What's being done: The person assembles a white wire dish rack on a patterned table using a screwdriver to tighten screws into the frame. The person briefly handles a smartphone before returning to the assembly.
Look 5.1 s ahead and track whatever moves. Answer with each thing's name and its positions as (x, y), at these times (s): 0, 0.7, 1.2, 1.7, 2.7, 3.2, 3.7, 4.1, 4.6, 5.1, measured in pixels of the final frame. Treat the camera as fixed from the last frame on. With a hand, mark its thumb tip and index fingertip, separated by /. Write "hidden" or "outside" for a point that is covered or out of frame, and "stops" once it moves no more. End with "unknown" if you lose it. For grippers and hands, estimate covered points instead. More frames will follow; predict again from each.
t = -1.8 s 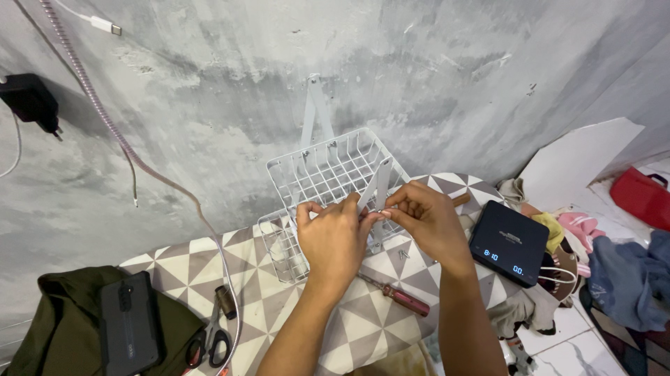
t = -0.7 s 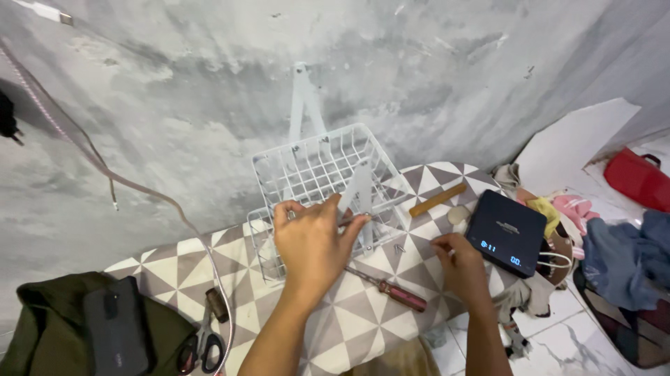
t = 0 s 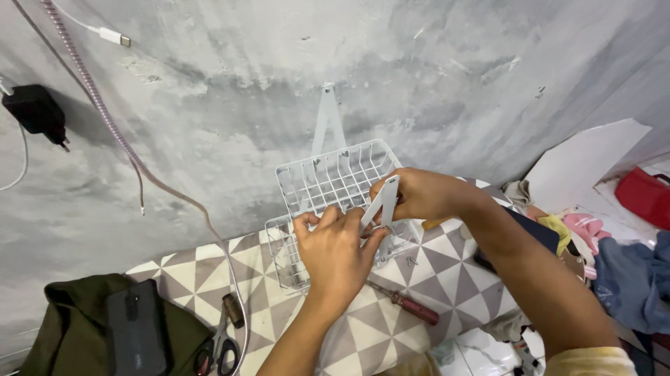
red-handled screwdriver: (401, 300) (401, 300) (401, 300) (401, 300) (401, 300) (401, 300) (400, 297) (409, 293) (445, 271) (442, 272)
left hand: (386, 233)/(362, 215) (386, 233)/(362, 217) (386, 232)/(363, 217) (387, 232)/(363, 216) (385, 233)/(362, 216) (384, 229)/(362, 213) (388, 219)/(366, 207) (373, 227)/(368, 193) (381, 222)/(381, 212) (379, 222)/(380, 214)
right hand: (381, 224)/(376, 219) (385, 223)/(383, 220) (385, 220)/(377, 219) (383, 222)/(379, 220) (368, 196)/(383, 208) (395, 181)/(393, 187) (404, 316)/(400, 286) (421, 305)/(415, 291) (452, 293)/(460, 273) (447, 292)/(453, 272)

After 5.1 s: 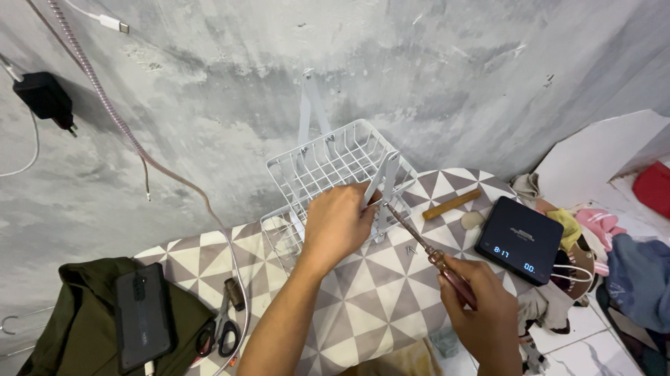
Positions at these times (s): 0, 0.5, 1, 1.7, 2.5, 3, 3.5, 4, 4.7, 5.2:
right hand: (442, 278)/(448, 258) (435, 291)/(426, 272) (447, 281)/(459, 255) (438, 286)/(469, 267) (445, 285)/(462, 273) (447, 289)/(463, 273) (446, 288)/(463, 267) (458, 283)/(468, 256) (453, 285)/(474, 269) (450, 282)/(468, 260)

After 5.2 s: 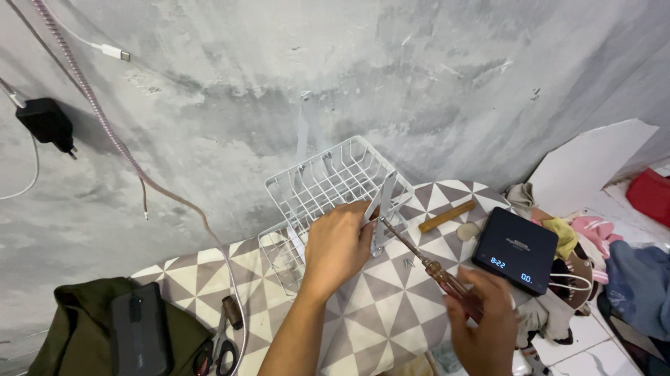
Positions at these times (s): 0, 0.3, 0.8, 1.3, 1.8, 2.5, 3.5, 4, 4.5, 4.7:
right hand: (450, 298)/(467, 275) (452, 298)/(463, 283) (440, 301)/(457, 286) (442, 302)/(454, 283) (464, 280)/(443, 265) (444, 295)/(443, 273) (451, 284)/(444, 258) (425, 296)/(434, 282) (459, 271)/(438, 263) (437, 291)/(441, 272)

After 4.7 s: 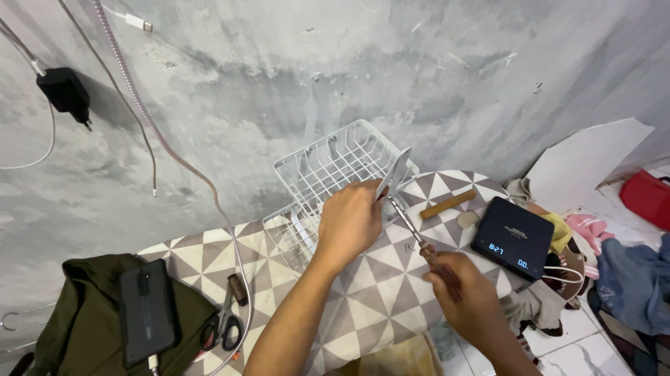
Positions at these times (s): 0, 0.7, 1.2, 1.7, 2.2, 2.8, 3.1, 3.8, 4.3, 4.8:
red-handled screwdriver: (427, 251) (428, 249) (426, 244) (431, 249) (431, 244) (422, 255) (422, 252) (433, 251) (382, 277) (383, 279)
left hand: (376, 203)/(384, 193) (376, 204)/(385, 194) (380, 207)/(382, 194) (372, 208)/(381, 201) (362, 193)/(381, 191) (381, 197)/(384, 195) (381, 198)/(384, 197) (380, 197)/(381, 197) (386, 179)/(378, 170) (370, 193)/(365, 191)
right hand: (440, 273)/(445, 255) (456, 254)/(437, 244) (430, 266)/(432, 247) (450, 260)/(432, 243) (446, 271)/(440, 242) (426, 283)/(433, 264) (426, 279)/(435, 264) (448, 269)/(448, 259) (391, 293)/(389, 286) (402, 215)/(409, 195)

